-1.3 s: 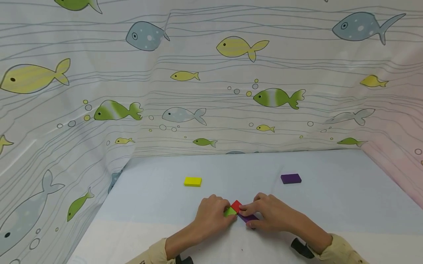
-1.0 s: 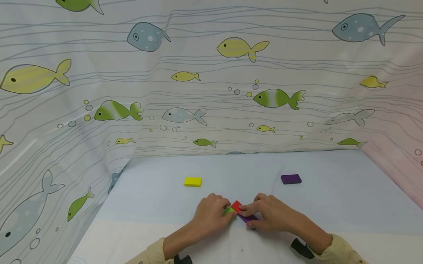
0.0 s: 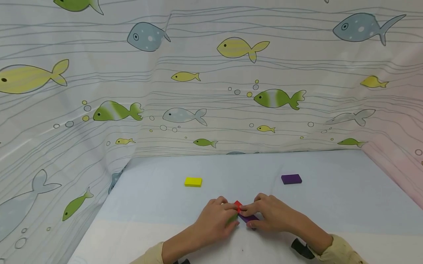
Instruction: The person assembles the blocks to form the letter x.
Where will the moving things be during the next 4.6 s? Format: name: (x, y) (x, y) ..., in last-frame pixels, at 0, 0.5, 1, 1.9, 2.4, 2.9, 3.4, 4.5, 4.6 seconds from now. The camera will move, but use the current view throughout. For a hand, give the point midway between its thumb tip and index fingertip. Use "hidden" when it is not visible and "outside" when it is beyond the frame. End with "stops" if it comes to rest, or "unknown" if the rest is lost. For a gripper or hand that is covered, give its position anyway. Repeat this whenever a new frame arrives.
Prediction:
right hand: (240, 221) (240, 222) (241, 223) (241, 222) (241, 222) (240, 221) (240, 221) (241, 215) (243, 213)

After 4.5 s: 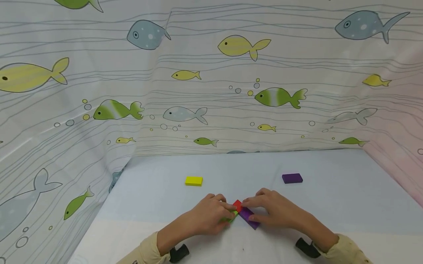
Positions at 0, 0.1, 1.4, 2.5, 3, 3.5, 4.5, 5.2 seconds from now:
right hand: (242, 214) (244, 212) (270, 192) (282, 181) (285, 181) stops

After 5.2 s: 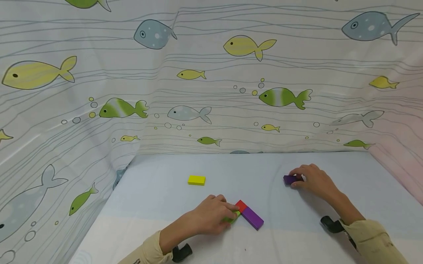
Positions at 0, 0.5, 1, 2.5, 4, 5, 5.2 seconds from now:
purple rectangular block: (293, 179) (291, 179) (287, 179) (273, 183) (258, 191) (252, 196) (252, 197)
right hand: (289, 182) (286, 182) (283, 183) (269, 187) (253, 195) (247, 200) (247, 200)

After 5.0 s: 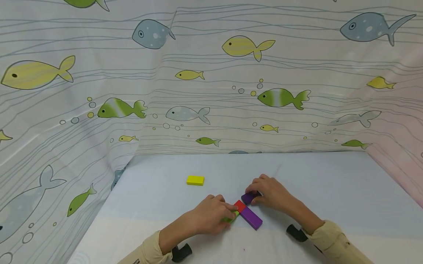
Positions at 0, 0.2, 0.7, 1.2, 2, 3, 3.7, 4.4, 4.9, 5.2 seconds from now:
left hand: (229, 225) (229, 225) (229, 226) (229, 226) (229, 225) (229, 226) (229, 225) (230, 223) (227, 213) (220, 206)
right hand: (246, 200) (246, 200) (245, 202) (244, 202) (244, 202) (243, 213) stops

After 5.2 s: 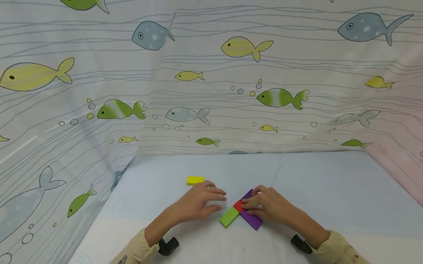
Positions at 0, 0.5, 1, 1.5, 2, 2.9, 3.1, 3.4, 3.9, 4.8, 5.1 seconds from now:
left hand: (220, 206) (210, 195) (202, 187) (197, 185) (195, 185) (194, 185) (194, 184) (194, 184) (195, 185) (197, 186) (199, 186)

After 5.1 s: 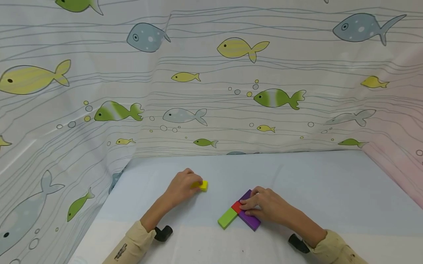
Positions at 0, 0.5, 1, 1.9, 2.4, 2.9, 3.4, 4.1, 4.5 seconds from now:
yellow rectangular block: (199, 185) (203, 186) (209, 187) (217, 190) (222, 193) (224, 195) (226, 197) stops
left hand: (197, 187) (201, 188) (207, 190) (214, 193) (218, 196) (221, 199) (224, 201) stops

